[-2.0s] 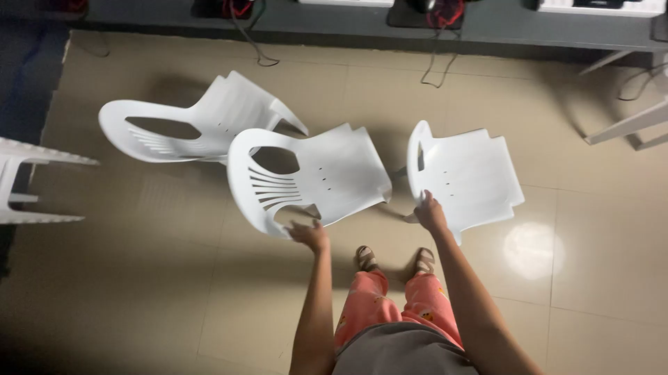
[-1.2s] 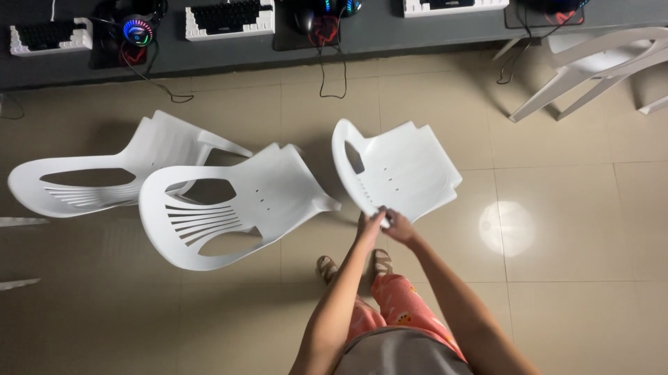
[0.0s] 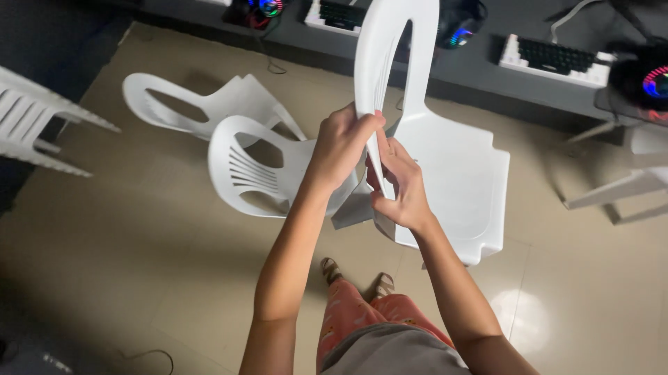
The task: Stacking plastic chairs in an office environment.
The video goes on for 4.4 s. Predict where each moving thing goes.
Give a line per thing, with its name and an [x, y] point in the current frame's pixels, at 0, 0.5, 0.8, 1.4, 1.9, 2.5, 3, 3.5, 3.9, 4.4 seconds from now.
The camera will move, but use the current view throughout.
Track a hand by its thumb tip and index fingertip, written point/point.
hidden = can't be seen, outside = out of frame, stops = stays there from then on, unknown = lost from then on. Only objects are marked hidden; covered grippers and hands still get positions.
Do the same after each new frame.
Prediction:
white plastic chair: [430, 167] [310, 151] [288, 172] [316, 197] [321, 206] [311, 220] [303, 238] [263, 243] [218, 232] [205, 224]
white plastic chair: [269, 172] [269, 172] [269, 172] [269, 172] [269, 202] [248, 222] [232, 233] [155, 232] [60, 235] [112, 258]
left hand: [376, 117]/[379, 126] [255, 146]/[261, 136] [228, 192]/[232, 178] [278, 222]/[265, 211] [277, 240]/[257, 225] [279, 260]/[272, 260] [269, 278]/[262, 278] [221, 279]/[212, 283] [166, 261]/[145, 265] [169, 220]/[145, 224]
right hand: [378, 196]/[370, 130] [286, 203]/[256, 153] [257, 237]/[232, 201] [294, 252]/[278, 216] [294, 252]/[290, 243] [263, 192]/[271, 197] [270, 207]/[275, 210] [240, 193]/[239, 191] [229, 167]/[222, 167] [163, 159]/[165, 156]

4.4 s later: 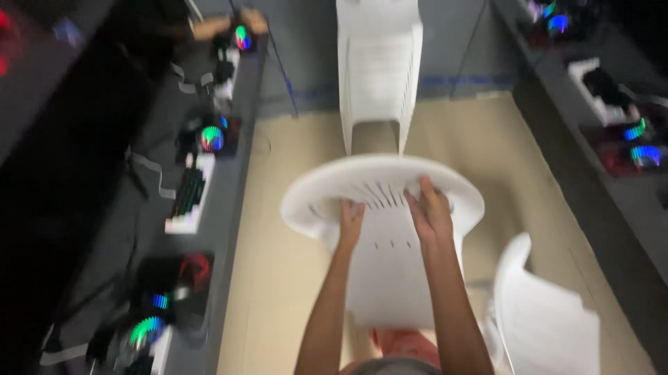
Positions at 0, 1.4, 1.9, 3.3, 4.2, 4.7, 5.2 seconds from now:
white plastic chair: [386, 234] [369, 187] [394, 132] outside [355, 35] [357, 25] [357, 25]
white plastic chair: [386, 239] [387, 160] [409, 108] outside [355, 15] outside outside
left hand: [361, 203]/[345, 190] [332, 160]/[316, 152] [374, 114]/[367, 125] outside outside outside [316, 77]/[295, 59]
right hand: [425, 174]/[422, 170] [378, 154]/[377, 151] [418, 79]/[413, 88] outside outside outside outside

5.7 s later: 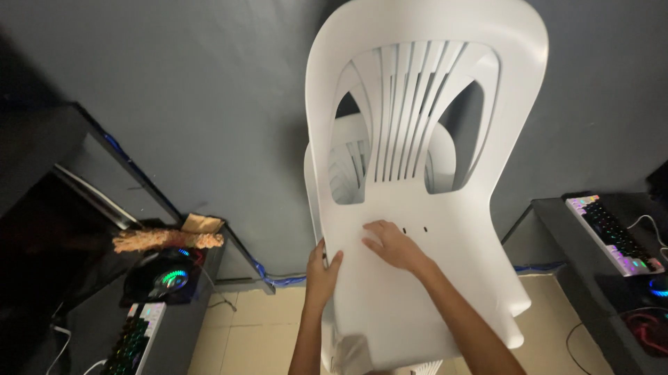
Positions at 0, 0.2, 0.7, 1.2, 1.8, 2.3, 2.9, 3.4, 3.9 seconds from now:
white plastic chair: [402, 198] [401, 203] [404, 217] [414, 205] [418, 195] [426, 205] [419, 222] [401, 222] [410, 211]
white plastic chair: [402, 203] [402, 205] [404, 213] [408, 204] [406, 196] [407, 206] [402, 225] [388, 228] [394, 219]
left hand: [340, 253]/[325, 238] [340, 252]/[316, 247] [335, 259]/[320, 255] [339, 257]/[329, 250] [346, 265]/[330, 257] [334, 266]/[347, 268] [338, 280]/[343, 279] [329, 278]/[308, 265] [360, 280]/[359, 269]
right hand: [368, 240]/[369, 227] [369, 258]/[365, 241] [381, 282]/[380, 264] [501, 257]/[521, 255] [508, 249]/[491, 250] [511, 262]/[489, 261] [495, 287]/[483, 285] [464, 279]/[476, 263] [455, 273]/[457, 253]

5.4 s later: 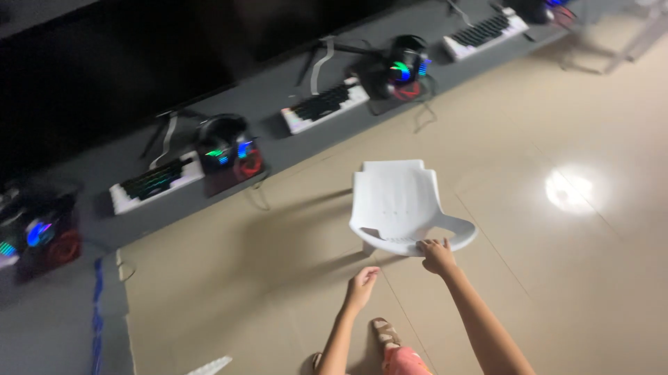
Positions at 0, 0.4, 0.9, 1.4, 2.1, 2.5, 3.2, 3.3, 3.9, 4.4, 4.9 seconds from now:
white plastic chair: [400, 211] [417, 203] [371, 209] [333, 218] [273, 266] [244, 330] outside outside outside outside outside
left hand: [376, 274]/[378, 269] [412, 282]/[409, 275] [401, 270]/[385, 260] [353, 265]/[335, 253] [259, 349]/[232, 322] outside outside outside outside outside outside
right hand: [428, 259]/[419, 242] [430, 254]/[425, 245] [354, 242]/[352, 237] [328, 201]/[339, 188] [304, 220]/[304, 216] [264, 250]/[285, 252] [144, 275]/[151, 268] [128, 281]/[139, 272] [22, 292]/[39, 278] outside outside

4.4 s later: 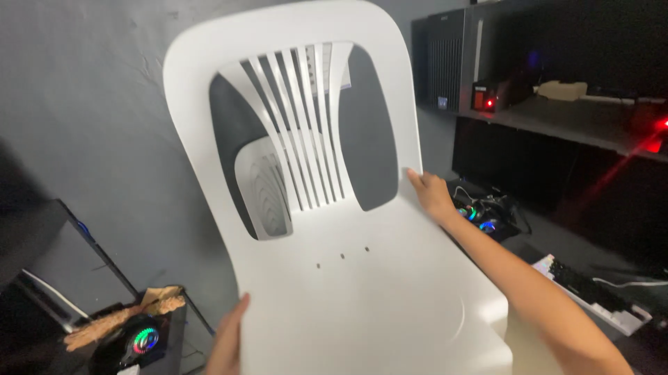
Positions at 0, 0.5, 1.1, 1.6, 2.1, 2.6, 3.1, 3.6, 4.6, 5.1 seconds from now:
white plastic chair: [334, 224] [293, 188] [302, 190] [283, 215] [285, 265] [290, 269] [285, 238] [285, 238] hidden hidden
left hand: [245, 297]/[262, 300] [197, 249]/[213, 252] [222, 236]/[237, 239] [208, 266]/[223, 270] [222, 322]/[223, 325] [234, 326]/[217, 315] [292, 333]/[283, 310] outside unknown
right hand: [407, 171]/[419, 187] [366, 131]/[375, 149] [369, 145]/[379, 160] [344, 169]/[352, 180] [343, 231]/[346, 236] [348, 278]/[358, 253] [337, 310]/[342, 287] outside unknown

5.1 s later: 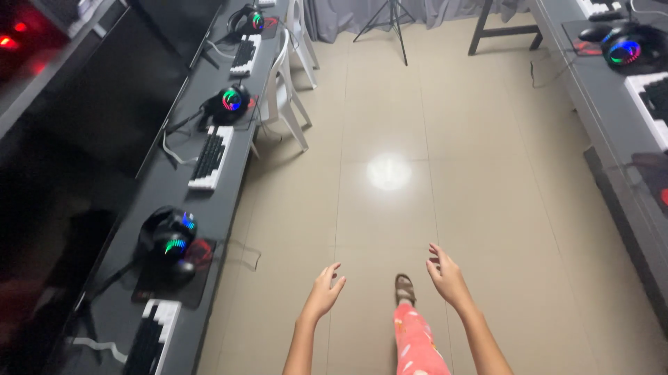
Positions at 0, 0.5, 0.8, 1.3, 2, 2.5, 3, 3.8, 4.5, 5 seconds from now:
white plastic chair: [279, 96] [279, 96] [279, 96] [279, 96] [310, 101] [301, 121] [291, 129] [321, 134] [308, 135] [308, 135]
left hand: [345, 278]/[339, 264] [359, 197]/[353, 191] [354, 167]/[348, 162] [339, 121]/[339, 124] [315, 121]/[321, 118] [308, 133]/[311, 132] [320, 145]/[322, 151] [335, 124]/[329, 126] [305, 81]/[305, 83] [308, 92]/[308, 93]
right hand: [428, 262]/[432, 244] [408, 176]/[407, 163] [383, 142]/[380, 130] [375, 102]/[370, 95] [329, 85]/[319, 84] [310, 107]/[305, 111] [330, 124]/[320, 128] [348, 111]/[335, 114] [296, 64]/[291, 62] [294, 85]/[292, 87]

